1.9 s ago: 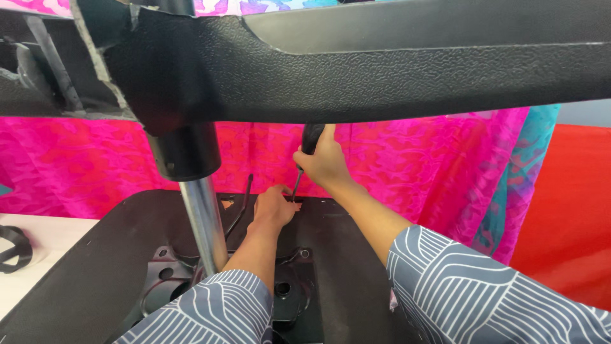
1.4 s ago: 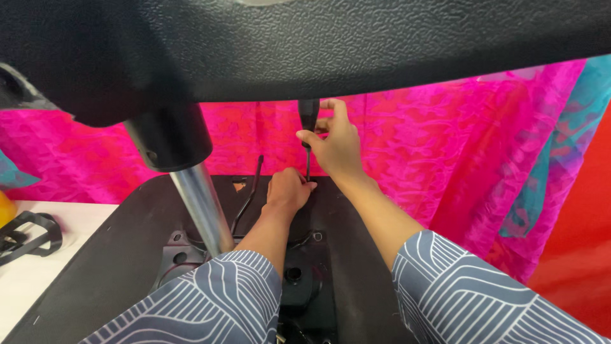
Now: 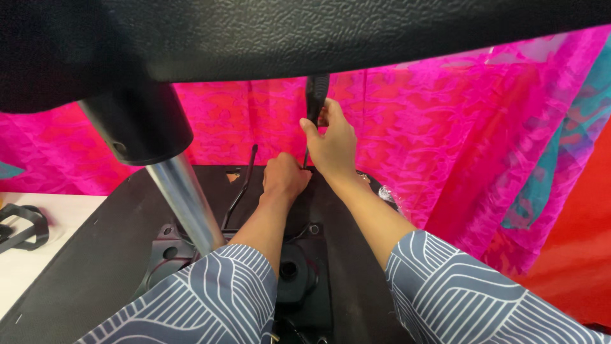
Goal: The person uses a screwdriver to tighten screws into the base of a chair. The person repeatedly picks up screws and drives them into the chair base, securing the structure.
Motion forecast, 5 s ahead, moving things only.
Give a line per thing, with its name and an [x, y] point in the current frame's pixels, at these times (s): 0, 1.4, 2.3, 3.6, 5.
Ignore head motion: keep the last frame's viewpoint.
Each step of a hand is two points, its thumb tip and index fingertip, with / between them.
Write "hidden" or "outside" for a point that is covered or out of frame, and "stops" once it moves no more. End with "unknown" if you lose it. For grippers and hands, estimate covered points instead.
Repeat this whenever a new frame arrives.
right hand: [301, 120]/[317, 101] [304, 113]/[316, 103] [291, 125]/[306, 113] [309, 123]/[324, 109] [297, 126]/[313, 95]

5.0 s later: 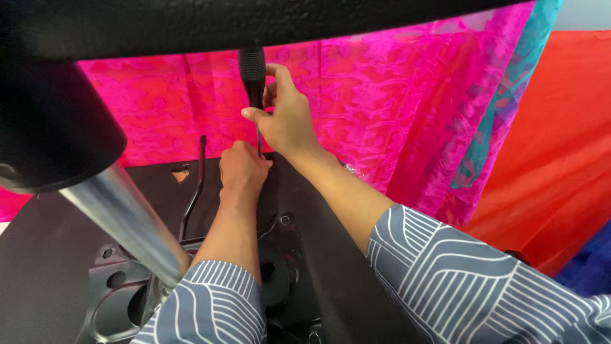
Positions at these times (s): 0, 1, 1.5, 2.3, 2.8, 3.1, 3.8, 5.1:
black-handled screwdriver: [256, 99] [247, 90] [221, 108] [270, 92] [253, 100] [270, 120] [270, 108] [283, 104]
right hand: [247, 110]/[260, 73] [239, 102]/[246, 85] [213, 114]/[229, 97] [264, 96]/[275, 76] [247, 109]/[254, 85] [263, 107]/[265, 96] [256, 112]/[275, 89] [274, 108]/[289, 80]

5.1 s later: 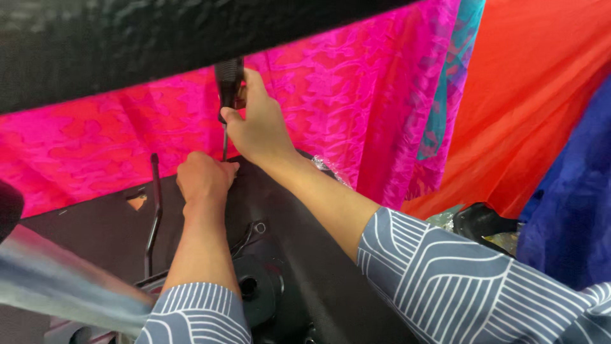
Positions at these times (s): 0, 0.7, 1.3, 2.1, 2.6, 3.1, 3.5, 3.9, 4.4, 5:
black-handled screwdriver: [227, 102] [239, 119] [236, 115] [211, 107] [232, 100] [223, 95] [218, 97] [214, 106] [208, 115] [188, 100]
left hand: [235, 167]/[211, 170] [236, 171]/[218, 171] [231, 172]/[222, 170] [227, 167]/[220, 164] [239, 166]/[215, 169] [228, 160]/[227, 159] [241, 164]/[216, 163] [232, 158]/[219, 163] [228, 152]/[221, 156] [221, 162]/[214, 163]
right hand: [218, 109]/[229, 76] [232, 117]/[240, 116] [224, 110]/[235, 111] [197, 115]/[207, 85] [209, 112]/[234, 80] [208, 102]/[222, 81] [206, 98]/[222, 75] [189, 114]/[207, 97] [203, 127]/[202, 110] [180, 111]/[194, 92]

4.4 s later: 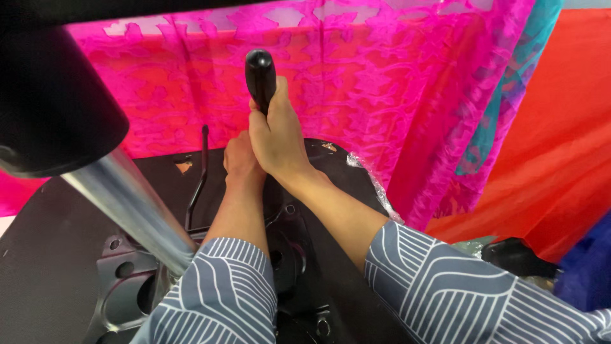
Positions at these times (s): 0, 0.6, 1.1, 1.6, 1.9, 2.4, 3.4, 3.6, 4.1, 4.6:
black-handled screwdriver: [263, 98] [247, 82] [266, 91] [329, 104] [420, 122] [434, 211] [409, 182] [421, 153] [368, 102] [359, 95]
metal screw: hidden hidden hidden hidden [311, 240] outside hidden hidden hidden hidden
left hand: [268, 139]/[260, 141] [259, 148]/[252, 147] [267, 151]/[254, 147] [291, 163]/[274, 157] [308, 244]/[309, 235] outside [365, 270]/[369, 269] [357, 226]/[341, 201] [368, 195]/[335, 168] [367, 190]/[335, 167]
right hand: [256, 109]/[258, 92] [238, 91]/[253, 75] [258, 101]/[271, 89] [307, 102]/[313, 100] [415, 109]/[413, 119] [440, 201]/[430, 200] [403, 174]/[405, 173] [412, 149]/[417, 141] [358, 107]/[367, 84] [351, 103]/[358, 78]

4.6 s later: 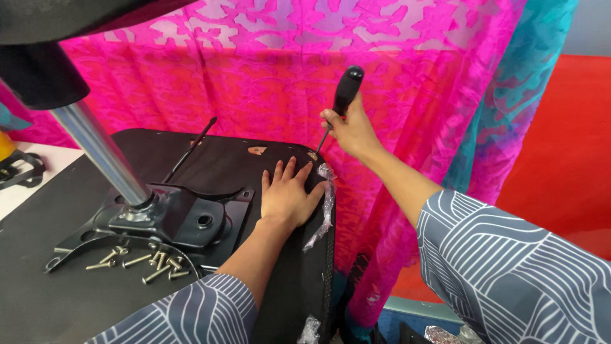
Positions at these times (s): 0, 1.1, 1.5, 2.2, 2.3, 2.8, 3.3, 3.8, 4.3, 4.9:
black-handled screwdriver: [339, 107] [325, 104] [322, 100] [317, 95] [317, 94] [321, 96] [301, 103] [307, 92] [318, 94] [318, 98]
left hand: [325, 187]/[308, 163] [318, 154]/[311, 134] [319, 146]/[323, 135] [317, 145]/[319, 137] [316, 145]/[318, 140] [315, 148]/[316, 143] [316, 144]/[316, 142] [313, 144]/[313, 142] [320, 141]/[315, 143] [314, 143]/[319, 140]
right hand: [329, 112]/[342, 93] [317, 115]/[324, 93] [316, 110]/[321, 95] [310, 105]/[313, 85] [296, 100]/[311, 83] [297, 81]/[310, 93] [282, 116]/[292, 109] [286, 91]/[301, 90] [299, 93]/[310, 92] [299, 94]/[310, 88]

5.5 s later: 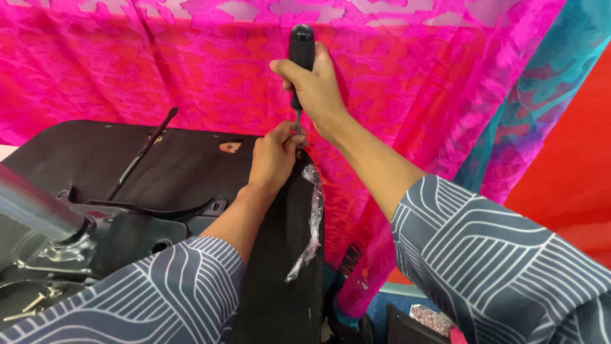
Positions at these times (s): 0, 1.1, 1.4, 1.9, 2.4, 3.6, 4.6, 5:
black-handled screwdriver: [299, 82] [302, 79] [303, 77] [321, 73] [311, 77] [322, 87] [323, 82] [317, 75]
left hand: [299, 132]/[296, 129] [306, 134]/[298, 126] [306, 134]/[307, 125] [303, 131]/[305, 130] [307, 131]/[302, 129] [307, 131]/[306, 127] [311, 126]/[314, 118] [312, 129]/[310, 126]
right hand: [275, 58]/[292, 53] [289, 91]/[306, 63] [289, 87]/[309, 66] [304, 77]/[327, 59] [298, 81]/[311, 71] [306, 92]/[325, 71] [303, 90]/[331, 69] [304, 83]/[330, 64]

